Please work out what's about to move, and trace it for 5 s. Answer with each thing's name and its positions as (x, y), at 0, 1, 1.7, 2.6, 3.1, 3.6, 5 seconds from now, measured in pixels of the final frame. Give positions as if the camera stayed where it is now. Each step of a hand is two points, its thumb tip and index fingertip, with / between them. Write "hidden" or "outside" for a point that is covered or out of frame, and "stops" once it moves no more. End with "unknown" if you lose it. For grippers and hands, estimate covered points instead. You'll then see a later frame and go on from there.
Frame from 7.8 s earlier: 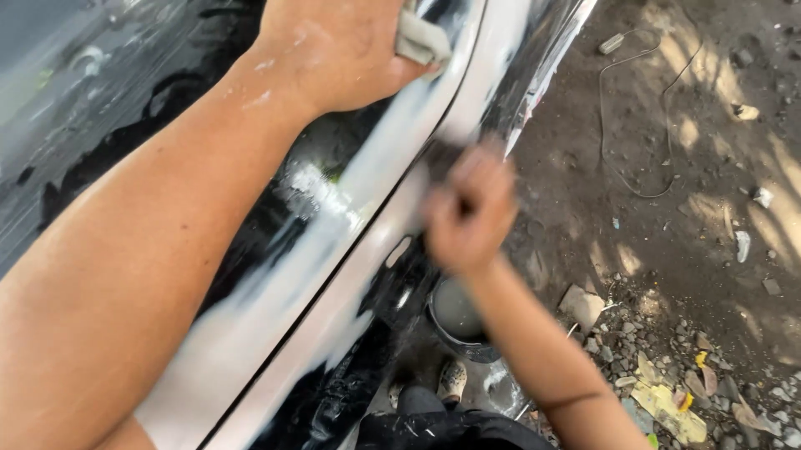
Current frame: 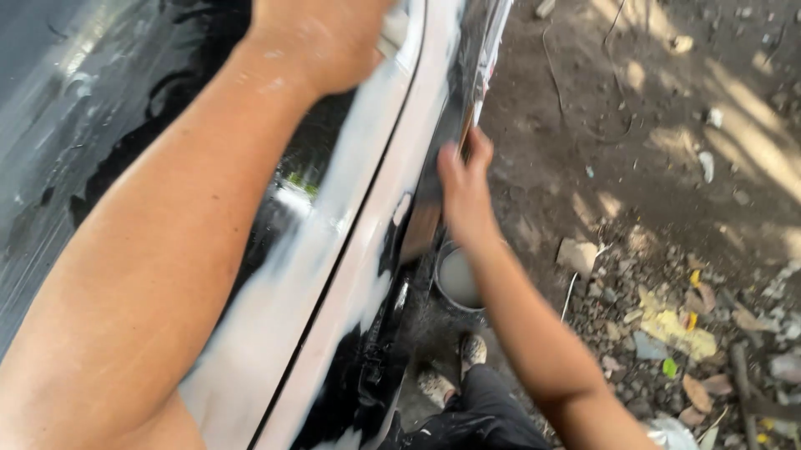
brown sanding block with sandpaper: (463, 140) (472, 113) (452, 177) (457, 161) (442, 197) (476, 107) (484, 76)
right hand: (446, 154)/(466, 133) (449, 132)/(477, 100) (450, 168)/(477, 136) (449, 157)/(476, 118) (441, 231)/(455, 178) (461, 152)/(471, 99) (470, 133)/(481, 77)

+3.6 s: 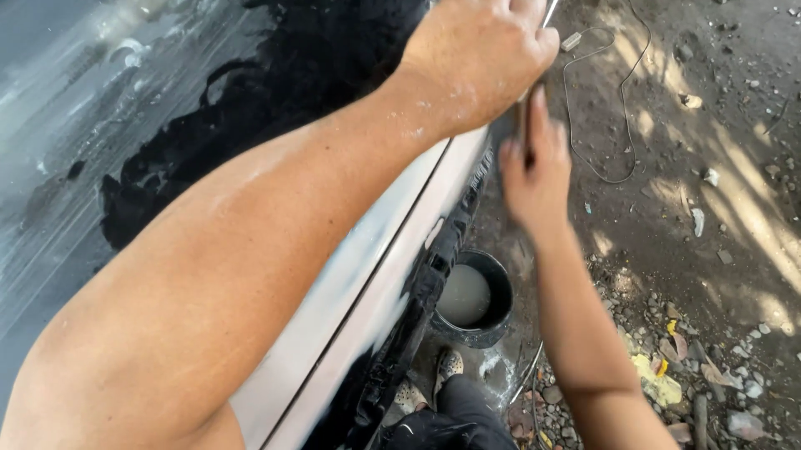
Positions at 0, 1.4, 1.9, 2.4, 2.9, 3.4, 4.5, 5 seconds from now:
brown sanding block with sandpaper: (524, 122) (538, 93) (533, 82) (518, 106) (497, 151) (528, 100) (499, 132) (443, 212)
left hand: (505, 60)/(509, 44) (487, 54)/(503, 31) (478, 46)/(494, 22) (479, 41)/(497, 18) (476, 49)/(495, 16) (476, 53)/(493, 22) (469, 44)/(485, 8) (465, 35)/(478, 18)
right hand: (498, 165)/(522, 113) (510, 148)/(535, 93) (512, 132)/(531, 71) (511, 141)/(533, 82) (498, 164)/(520, 105) (518, 140)/(537, 80) (501, 149)/(521, 89) (463, 211)/(471, 159)

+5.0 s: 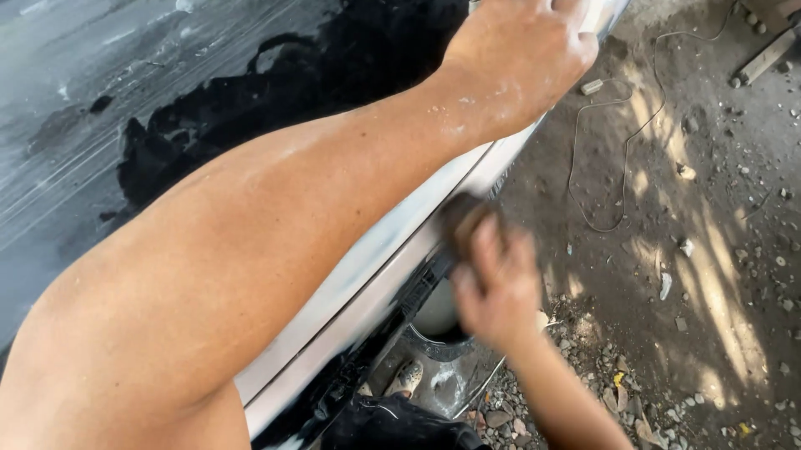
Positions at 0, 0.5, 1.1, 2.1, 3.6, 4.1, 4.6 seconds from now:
brown sanding block with sandpaper: (468, 230) (399, 313) (499, 203) (501, 191) (445, 247) (477, 221) (502, 183)
crumpled gray rag: hidden hidden hidden hidden hidden (539, 112) (516, 85)
right hand: (488, 233)/(510, 185) (435, 298)/(444, 260) (448, 270)/(469, 228) (484, 236)/(509, 181) (454, 259)/(469, 219) (466, 262)/(471, 245) (478, 227)/(494, 182)

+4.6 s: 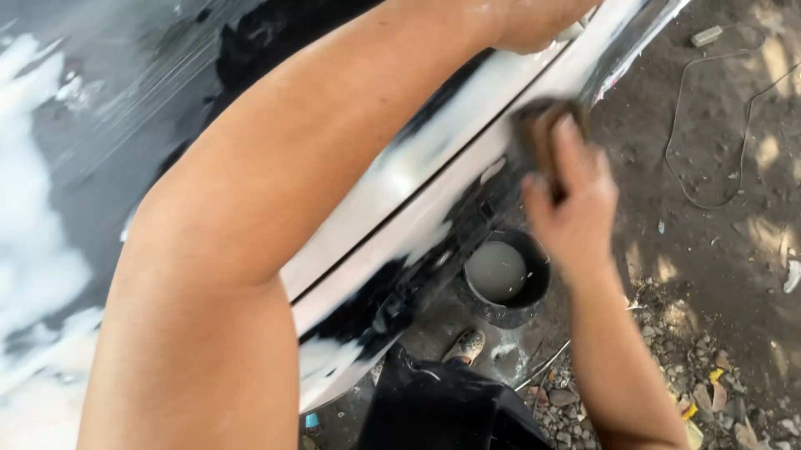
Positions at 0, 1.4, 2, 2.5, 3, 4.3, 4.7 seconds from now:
brown sanding block with sandpaper: (546, 141) (498, 225) (403, 297) (507, 235) (465, 254) (492, 254) (494, 210)
crumpled gray rag: (571, 29) (513, 96) (532, 82) (565, 65) (592, 52) hidden hidden
left hand: (553, 50)/(576, 17) (509, 123)/(512, 76) (522, 107)/(540, 71) unknown
right hand: (515, 191)/(535, 140) (486, 253)/(526, 207) (414, 323)/(398, 313) (465, 279)/(472, 251) (440, 291)/(457, 255) (485, 279)/(514, 240) (458, 262)/(487, 220)

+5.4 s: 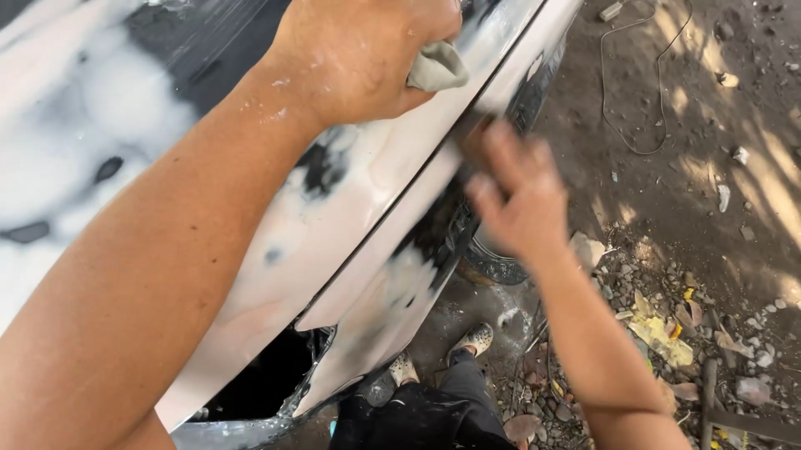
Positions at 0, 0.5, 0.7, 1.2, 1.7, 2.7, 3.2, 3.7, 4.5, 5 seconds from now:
brown sanding block with sandpaper: (482, 148) (533, 111) (363, 295) (376, 278) (406, 244) (591, 9) outside (564, 27) (559, 38) (565, 15)
crumpled gray rag: (437, 66) (440, 67) (436, 66) (430, 60) (435, 73) (469, 31) (487, 1) (494, 3) (496, 9) (497, 12)
left hand: (432, 90)/(433, 43) (428, 91)/(429, 48) (427, 85)/(430, 44) (423, 77)/(425, 38) (426, 90)/(425, 48) (442, 40)/(468, 6) (476, 27)/outside (475, 28)/outside (473, 31)/outside (478, 40)/outside
right hand: (462, 201)/(472, 155) (485, 171)/(515, 121) (410, 269)/(417, 235) (408, 263)/(407, 234) (418, 248)/(419, 213) (542, 74)/(564, 11) (556, 40)/outside (566, 44)/outside (563, 45)/outside (560, 30)/outside

